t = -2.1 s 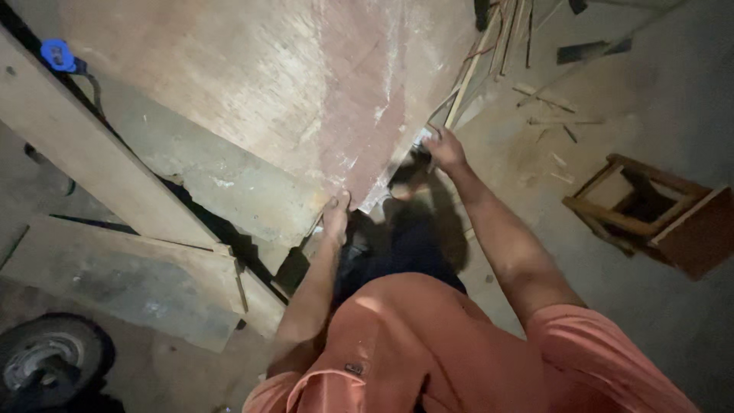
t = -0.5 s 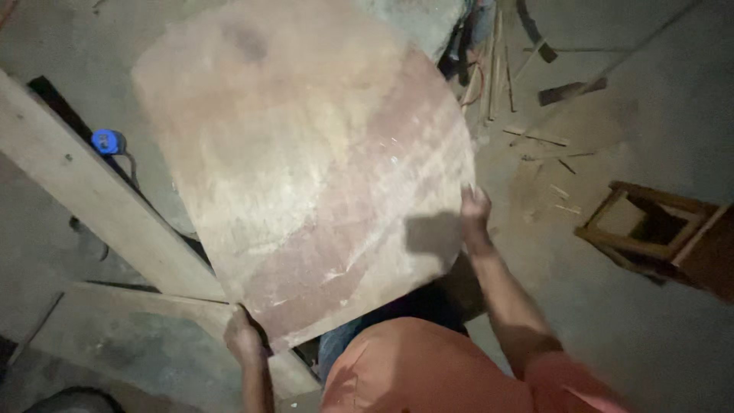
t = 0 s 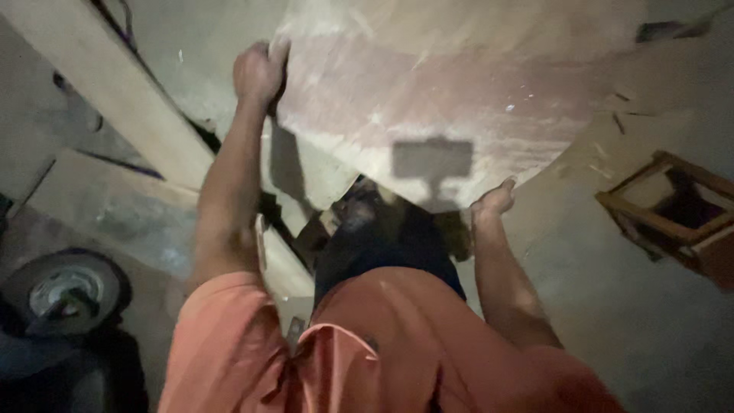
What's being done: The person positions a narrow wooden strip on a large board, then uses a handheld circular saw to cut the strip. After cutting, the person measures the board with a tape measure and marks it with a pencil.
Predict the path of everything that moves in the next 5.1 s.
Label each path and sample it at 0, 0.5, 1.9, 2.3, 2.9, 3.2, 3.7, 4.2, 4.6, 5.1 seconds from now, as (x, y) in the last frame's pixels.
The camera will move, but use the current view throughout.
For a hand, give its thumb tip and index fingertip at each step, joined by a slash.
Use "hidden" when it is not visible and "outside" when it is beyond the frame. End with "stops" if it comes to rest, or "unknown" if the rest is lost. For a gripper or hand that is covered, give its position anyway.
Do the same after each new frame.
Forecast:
large plywood board with curved edge: (447, 80) (440, 89) (447, 98) stops
blue and white tape measure: hidden hidden hidden (158, 37) (337, 239) (349, 271) (345, 310) (351, 322) (391, 309) (436, 303)
left hand: (293, 25)/(275, 39) (274, 62)/(249, 23) unknown
right hand: (521, 163)/(506, 162) (489, 156)/(472, 151) (481, 200)/(461, 201) (465, 201)/(458, 200) (445, 225)/(455, 212) (463, 239)/(468, 226) (487, 272)/(496, 258) (490, 276)/(499, 260) (460, 281)/(465, 252) (427, 287)/(428, 247)

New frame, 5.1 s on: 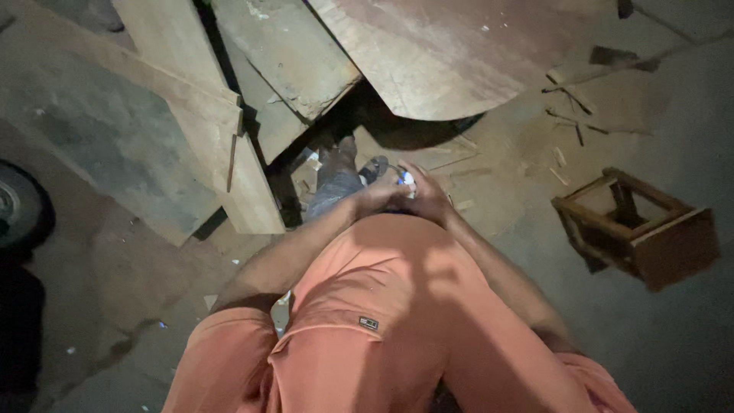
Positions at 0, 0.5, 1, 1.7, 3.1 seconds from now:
blue and white tape measure: (406, 182) (428, 99) outside outside outside
L-shaped wooden square: (166, 87) (178, 88) (172, 93) (162, 62) (335, 13)
left hand: (417, 186)/(419, 186) (242, 110)/(214, 102) (248, 133)/(204, 115) (229, 114)/(209, 107) (279, 99)/(238, 81)
right hand: (395, 201)/(401, 159) (423, 115)/(434, 97) outside (406, 64)/(403, 46) (471, 62)/(458, 57)

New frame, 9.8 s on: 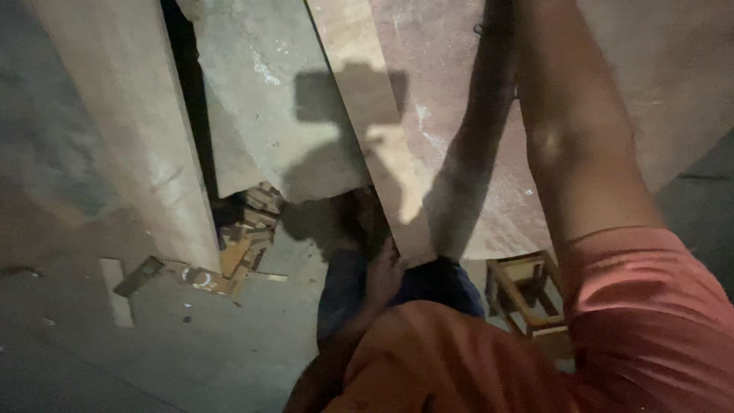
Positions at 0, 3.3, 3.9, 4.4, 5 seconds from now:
blue and white tape measure: hidden hidden (503, 52) (510, 49) (499, 70)
L-shaped wooden square: (373, 120) (326, 56) outside outside outside
left hand: (405, 259)/(395, 235) (382, 206)/(392, 195) (244, 16)/outside outside (302, 39)/outside

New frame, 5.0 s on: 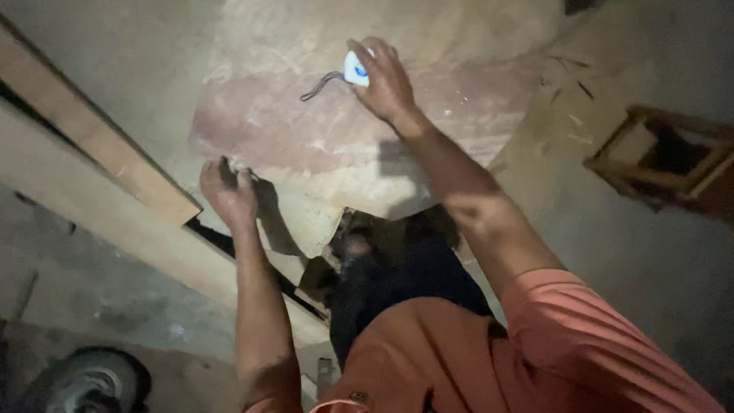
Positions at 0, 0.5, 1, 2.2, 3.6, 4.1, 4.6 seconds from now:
blue and white tape measure: (359, 68) (459, 188) (465, 220) outside (253, 11) hidden hidden
orange pencil: hidden hidden hidden hidden (206, 63) (215, 73) (212, 84)
left hand: (244, 167)/(221, 155) (246, 176)/(228, 161) (348, 234)/(338, 218) outside (197, 70)/(202, 66) (220, 89)/(221, 83) (213, 90)/(215, 82)
right hand: (348, 83)/(347, 35) (442, 194)/(455, 172) (452, 222)/(460, 205) (242, 25)/outside (245, 37)/outside unknown

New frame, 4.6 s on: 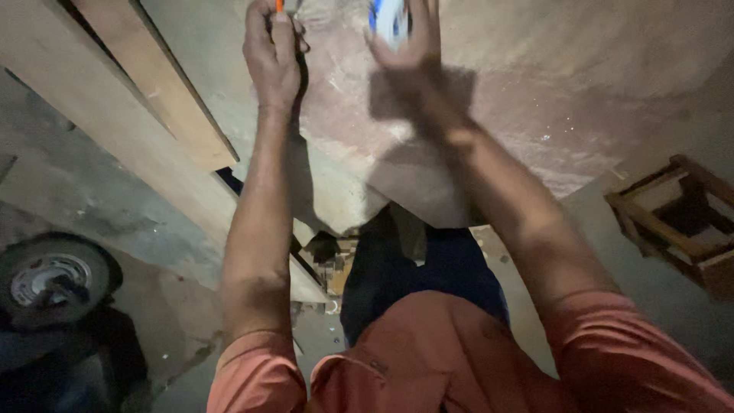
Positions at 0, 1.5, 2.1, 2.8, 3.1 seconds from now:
blue and white tape measure: hidden (380, 157) (408, 189) (419, 211) (409, 202)
orange pencil: (280, 6) (354, 158) (239, 80) hidden hidden
left hand: (279, 15)/(283, 3) (365, 176)/(357, 166) (272, 93)/(262, 88) unknown

